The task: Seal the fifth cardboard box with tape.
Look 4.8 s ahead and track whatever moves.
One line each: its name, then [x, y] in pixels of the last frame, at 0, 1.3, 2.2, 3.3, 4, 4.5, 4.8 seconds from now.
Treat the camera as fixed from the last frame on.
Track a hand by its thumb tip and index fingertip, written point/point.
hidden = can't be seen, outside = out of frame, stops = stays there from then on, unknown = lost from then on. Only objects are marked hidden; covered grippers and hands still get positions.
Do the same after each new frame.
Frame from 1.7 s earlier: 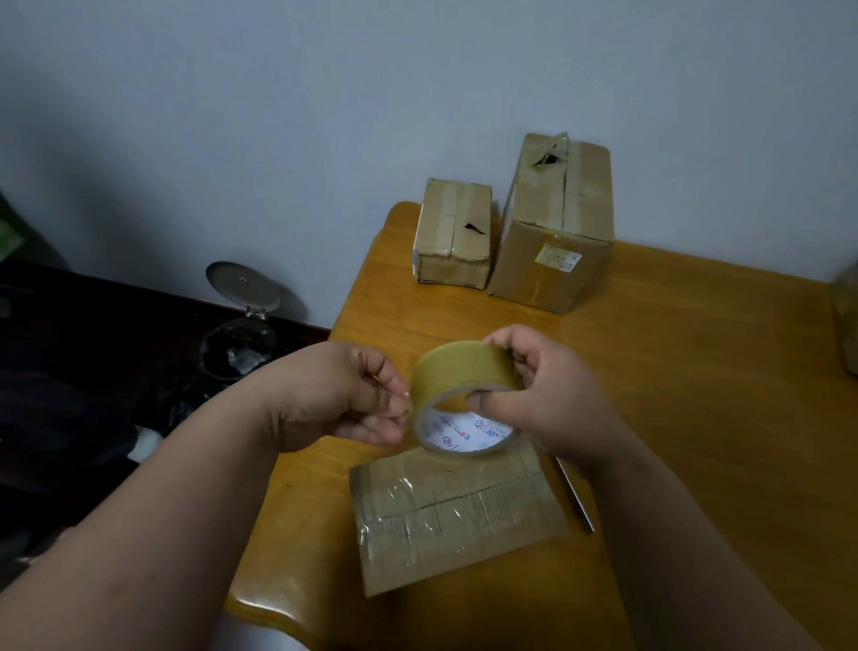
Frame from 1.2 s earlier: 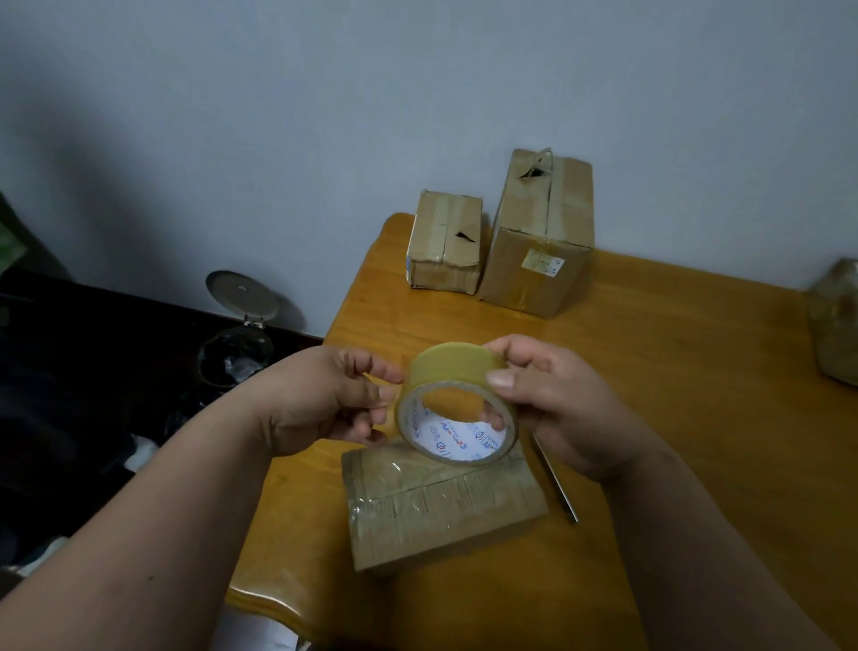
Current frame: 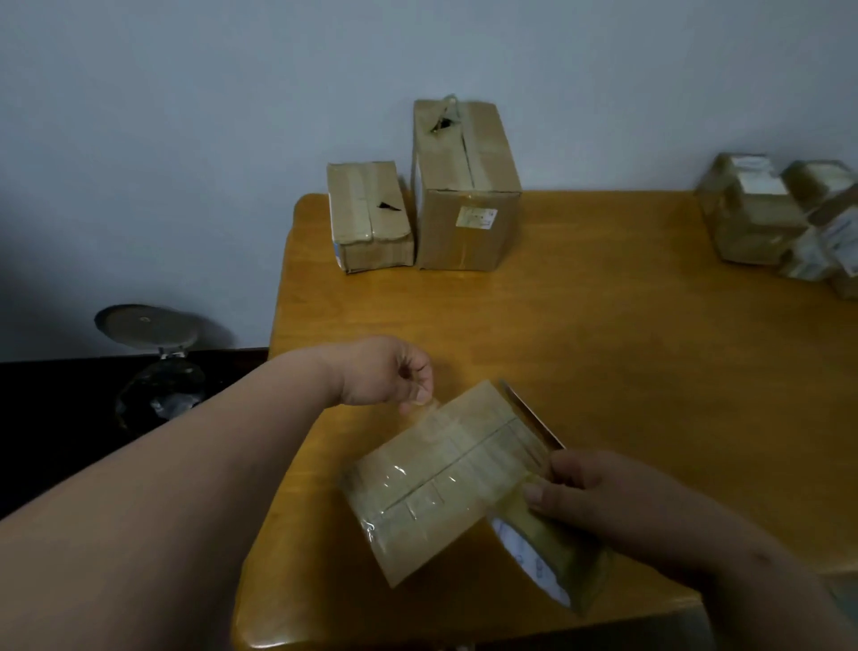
roll of yellowish packing tape: [550, 544] [528, 573] [526, 552] [544, 486] [523, 475] [436, 473] [421, 484]
flat taped cardboard box: [445, 481] [460, 487] [446, 454] [420, 472] [414, 483] [433, 527] [427, 520]
left hand: [419, 396]/[427, 399] [459, 430]/[452, 393] [474, 551]/[458, 422] [388, 480]/[392, 446] [362, 447]/[379, 460] [411, 548]/[417, 450] [438, 530]/[395, 455]
right hand: [518, 482]/[523, 505] [502, 519]/[506, 531] [521, 546]/[508, 535] [546, 485]/[541, 482] [538, 467]/[508, 461] [424, 463]/[438, 476] [406, 457]/[437, 479]

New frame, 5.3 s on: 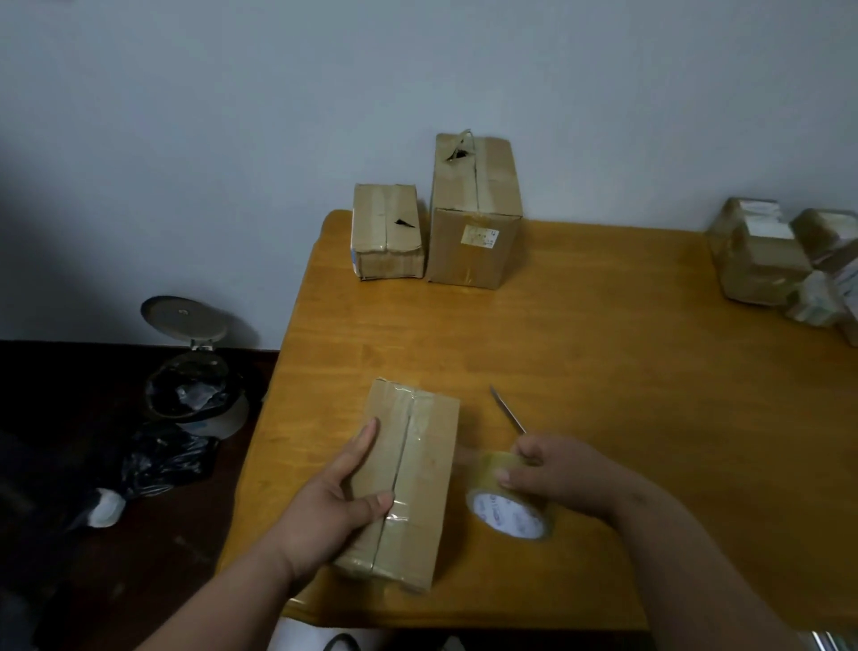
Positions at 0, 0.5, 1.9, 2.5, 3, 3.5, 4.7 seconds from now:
roll of yellowish packing tape: [509, 495] [476, 485] [512, 465] [474, 413] [390, 441] [471, 496] [483, 480]
flat taped cardboard box: [399, 483] [404, 482] [372, 465] [387, 483] [364, 507] [372, 497] [378, 492]
left hand: [399, 491]/[378, 414] [456, 501]/[382, 397] [347, 455]/[364, 445] [322, 482]/[348, 479] [346, 424]/[352, 394] [341, 436]/[336, 398] [420, 477]/[386, 401]
right hand: [493, 474]/[511, 482] [454, 477]/[464, 479] [497, 441]/[519, 458] [485, 411]/[465, 404] [371, 422]/[380, 444] [452, 465]/[473, 481] [478, 460]/[494, 471]

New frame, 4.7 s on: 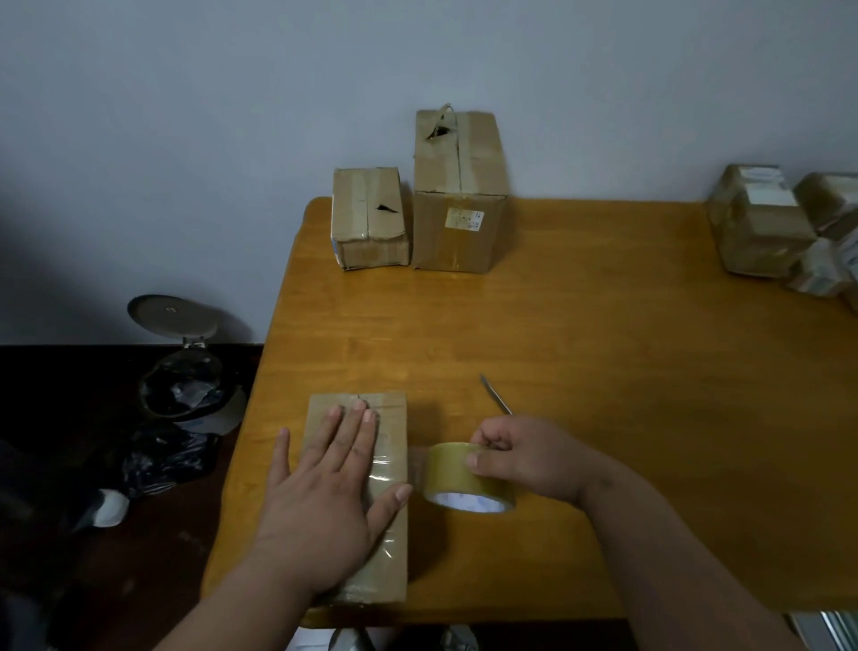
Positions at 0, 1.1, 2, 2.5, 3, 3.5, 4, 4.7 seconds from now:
roll of yellowish packing tape: [468, 478] [476, 365] [448, 329] [448, 327] [448, 325] [432, 320] [372, 302] [310, 376]
flat taped cardboard box: [357, 497] [403, 484] [403, 484] [403, 484] [403, 484] [403, 484] [403, 484] [389, 488]
slim metal knife: [497, 397] hidden [504, 374] [465, 379] [455, 382] [490, 405] [504, 439] [504, 439]
left hand: [400, 480]/[364, 401] [469, 394]/[468, 394] [439, 354]/[452, 361] [440, 358]/[456, 356] [443, 360]/[460, 356] [435, 351]/[449, 342] [385, 356]/[387, 329] [333, 421]/[335, 404]
right hand: [462, 458]/[480, 468] [477, 382]/[467, 378] [520, 394]/[522, 395] [474, 383]/[485, 389] [467, 377]/[450, 362] [505, 414]/[508, 422] [393, 422]/[397, 404] [399, 444]/[409, 456]

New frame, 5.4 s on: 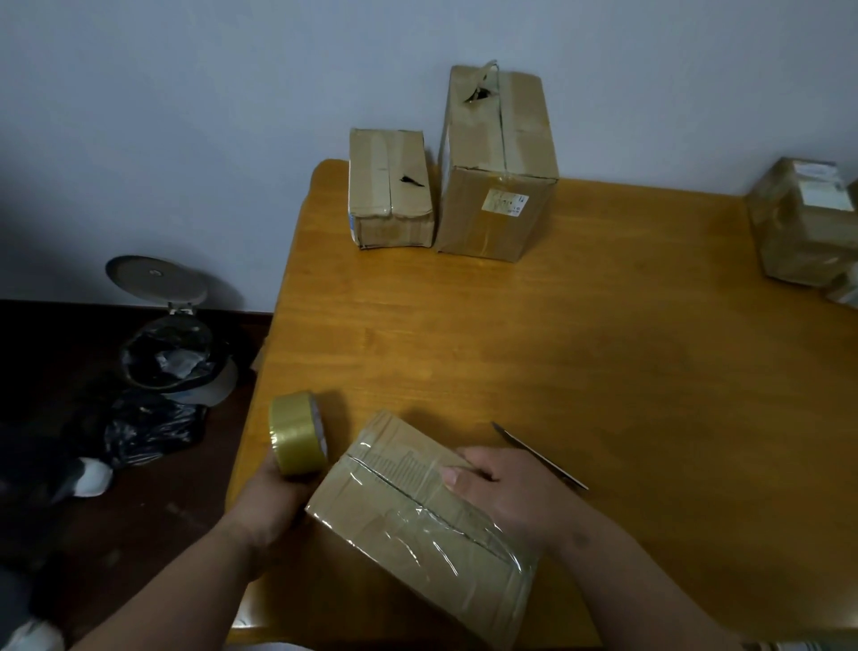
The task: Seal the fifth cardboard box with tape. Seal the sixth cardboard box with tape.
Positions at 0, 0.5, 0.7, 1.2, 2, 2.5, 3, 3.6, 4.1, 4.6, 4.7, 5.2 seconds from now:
flat taped cardboard box: [424, 523] [419, 529] [420, 531] [420, 532] [439, 479] [446, 471] [607, 414] [774, 394] [785, 257] [793, 194] [789, 195] [773, 200]
left hand: [334, 492]/[326, 449] [329, 478]/[286, 426] [332, 479]/[288, 434] [297, 484]/[226, 475] [447, 439]/[379, 361] [444, 436]/[426, 399] [602, 361]/[570, 334] [792, 417]/[745, 382] [801, 267]/[775, 259] [802, 221]/[768, 188] [804, 210]/[758, 186] [588, 222]/[589, 212]
right hand: [443, 467]/[433, 474] [442, 470]/[433, 470] [442, 471]/[430, 469] [441, 469]/[429, 466] [467, 445]/[487, 419] [476, 424]/[467, 410] [661, 391]/[653, 379] [825, 428]/[806, 417] [841, 275]/[831, 275] [799, 231]/[828, 217] [777, 244]/[787, 226] [605, 278]/[600, 271]

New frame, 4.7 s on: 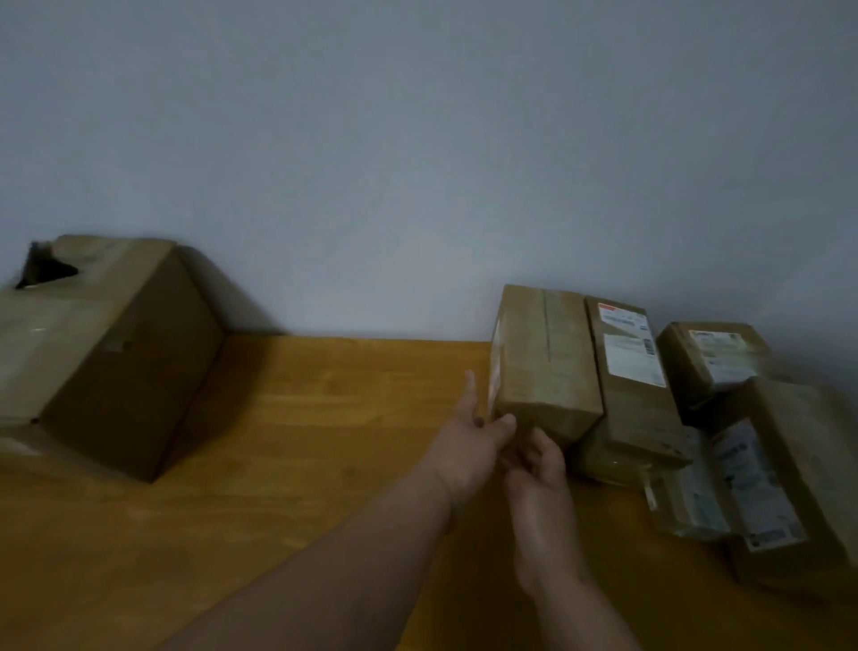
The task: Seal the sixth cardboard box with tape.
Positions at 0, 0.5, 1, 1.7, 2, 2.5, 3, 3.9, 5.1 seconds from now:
large cardboard box with torn top: [101, 352] [101, 352] [101, 352] outside outside outside outside outside outside
left hand: [512, 414]/[471, 367] [7, 512]/[7, 494] outside outside outside outside outside outside outside
right hand: [503, 454]/[530, 419] [117, 578]/[137, 552] outside/[83, 362] outside outside unknown

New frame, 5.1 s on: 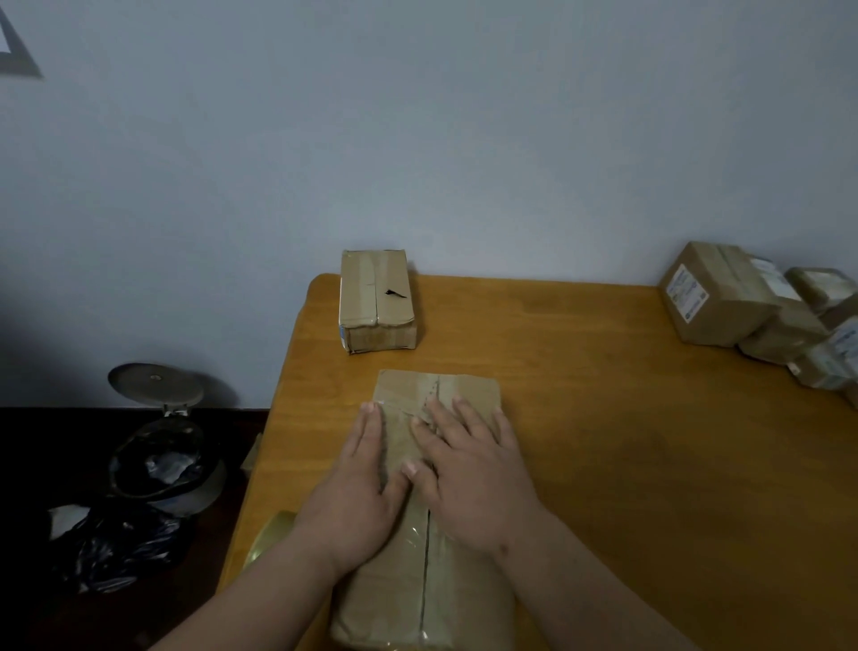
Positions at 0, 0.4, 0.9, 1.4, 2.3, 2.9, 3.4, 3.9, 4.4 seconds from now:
roll of yellowish packing tape: [271, 544] [271, 544] [271, 544] [271, 544] [271, 544] [271, 544] [274, 559] [276, 584] [347, 572]
large cardboard box with torn top: [428, 513] [433, 502] [451, 426] [462, 392] [447, 433] stops
left hand: [412, 458]/[373, 395] [415, 451]/[368, 391] [403, 443]/[326, 417] [384, 391]/[346, 373] [397, 419]/[388, 374] [202, 533]/[195, 519] [263, 616]/[268, 588] [270, 622]/[272, 617] [297, 622]/[311, 607]
right hand: [410, 454]/[412, 405] [455, 436]/[483, 382] [469, 392]/[443, 326] [417, 436]/[418, 374] [399, 486]/[397, 402] [323, 595]/[312, 562] [246, 570]/[255, 559] [247, 609]/[243, 594] [333, 588]/[313, 578]

